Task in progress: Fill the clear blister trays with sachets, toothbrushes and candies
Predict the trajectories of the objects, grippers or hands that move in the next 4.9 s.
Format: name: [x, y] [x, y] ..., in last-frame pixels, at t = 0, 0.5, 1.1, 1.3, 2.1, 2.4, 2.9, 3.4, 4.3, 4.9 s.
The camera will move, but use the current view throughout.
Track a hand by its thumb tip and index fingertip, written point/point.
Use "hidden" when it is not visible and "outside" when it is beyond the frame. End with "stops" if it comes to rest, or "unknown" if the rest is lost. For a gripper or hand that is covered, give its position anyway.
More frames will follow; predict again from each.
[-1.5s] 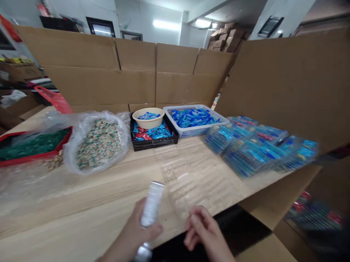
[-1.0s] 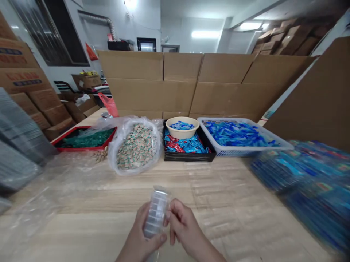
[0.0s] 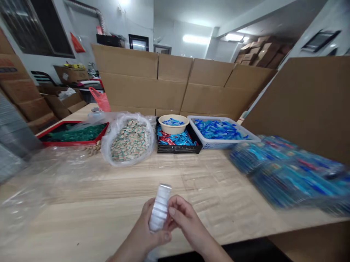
stack of clear blister trays: [146, 209] [155, 214] [157, 219] [152, 224] [136, 197] [135, 222] [124, 224] [57, 224] outside hidden
clear blister tray: hidden hidden hidden hidden hidden hidden hidden [117, 206] [109, 192] hidden
right hand: [166, 207]/[169, 210] [166, 204]/[169, 212] [164, 212]/[167, 213] [161, 215]/[164, 217] [183, 234]/[184, 238] [158, 227]/[163, 225] [130, 221]/[134, 228] [135, 199]/[140, 202] [128, 201]/[123, 192] [175, 144]/[172, 142]

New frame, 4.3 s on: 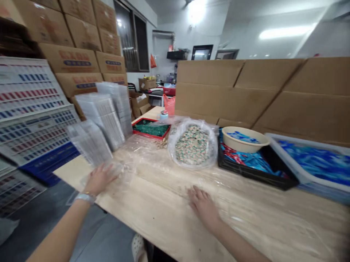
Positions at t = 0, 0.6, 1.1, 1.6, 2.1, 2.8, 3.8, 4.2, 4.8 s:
bunch of red and blue sachets: hidden hidden [233, 151] [236, 141] [272, 156] [253, 167] [228, 175] [187, 182] [200, 184]
red sachet: hidden hidden hidden [274, 162] [295, 182] [338, 223] stops
blue sachet: hidden hidden hidden hidden hidden [294, 198] [280, 199] stops
blue sachet: hidden hidden hidden hidden hidden hidden [279, 211] [252, 213] [248, 213]
left hand: [118, 174]/[114, 165] [236, 154]/[233, 155] [235, 160]/[237, 154] [238, 141]/[235, 137] [273, 159]/[270, 154] [263, 176]/[261, 175] [234, 179]/[232, 180] [194, 185]/[188, 182] [201, 191]/[202, 183]
right hand: [194, 204]/[188, 191] [258, 164]/[251, 161] [243, 159]/[241, 155] [293, 155]/[287, 157] unknown

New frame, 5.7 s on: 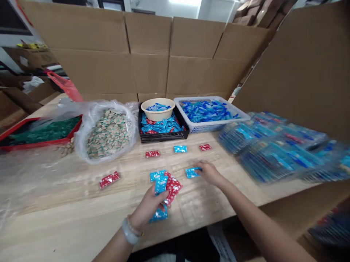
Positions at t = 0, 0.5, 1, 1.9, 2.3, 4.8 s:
bunch of red and blue sachets: [167, 186] [190, 182] hidden hidden hidden hidden
red sachet: hidden [218, 203] [202, 204] stops
red sachet: hidden [232, 200] [244, 205] [236, 192] stops
left hand: [169, 191]/[168, 188] [197, 187]/[196, 187] unknown
right hand: [197, 167]/[195, 164] [225, 195]/[225, 187] [256, 201]/[249, 200] [223, 169]/[224, 161] [213, 168]/[217, 164] [196, 103]/[197, 100]

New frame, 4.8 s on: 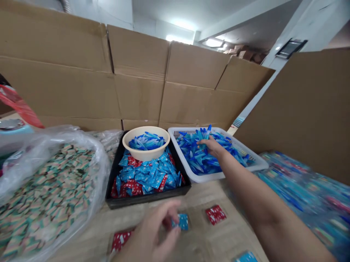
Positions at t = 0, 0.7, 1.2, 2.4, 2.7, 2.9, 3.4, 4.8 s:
bunch of blue toothbrushes: [205, 135] outside hidden hidden hidden hidden hidden hidden
blue toothbrush: hidden hidden [179, 204] [171, 208] stops
blue toothbrush: hidden hidden hidden [140, 228] [136, 218] [131, 218] [126, 215] [126, 215]
left hand: [174, 225]/[180, 203] outside [172, 216]/[179, 204] outside outside outside outside [210, 167]/[199, 165]
right hand: [199, 142]/[199, 138] outside [221, 210]/[210, 204] [149, 247]/[144, 230] [144, 231]/[143, 222] [140, 223]/[137, 216] outside [214, 166]/[211, 155]

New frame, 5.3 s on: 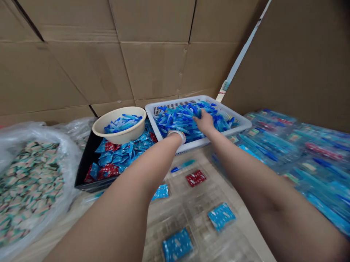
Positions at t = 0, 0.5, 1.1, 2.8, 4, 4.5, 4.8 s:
bunch of blue toothbrushes: [197, 112] [214, 99] hidden hidden hidden hidden hidden
blue toothbrush: hidden hidden [150, 222] [157, 218] [157, 218] hidden hidden
blue toothbrush: hidden hidden [150, 235] outside outside hidden hidden
blue toothbrush: hidden hidden [210, 225] [218, 210] outside hidden hidden
right hand: [194, 117]/[197, 113] [211, 97]/[206, 101] [202, 209]/[196, 199] [311, 218]/[294, 199] outside [30, 216]/[33, 213] [35, 218]/[39, 216]

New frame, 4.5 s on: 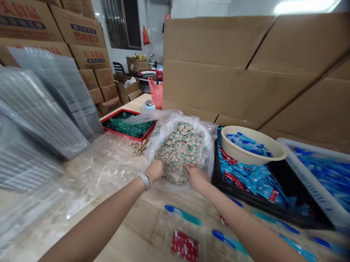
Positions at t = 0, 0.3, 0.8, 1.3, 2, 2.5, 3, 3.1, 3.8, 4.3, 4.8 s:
left hand: [163, 167]/[165, 168] [165, 173]/[165, 176] [164, 179]/[165, 178] [164, 174]/[169, 177] [170, 179]/[174, 179] [173, 180]/[178, 179] [174, 180]/[179, 177] [174, 179]/[179, 176] [174, 177]/[178, 174] [173, 177]/[178, 172] [171, 178]/[176, 170]
right hand: [188, 172]/[183, 170] [186, 175]/[183, 173] [176, 182]/[174, 180] [177, 177]/[173, 177] [180, 181]/[177, 181] [178, 178]/[174, 177] [181, 179]/[175, 172] [181, 179]/[175, 172] [179, 178]/[176, 176] stops

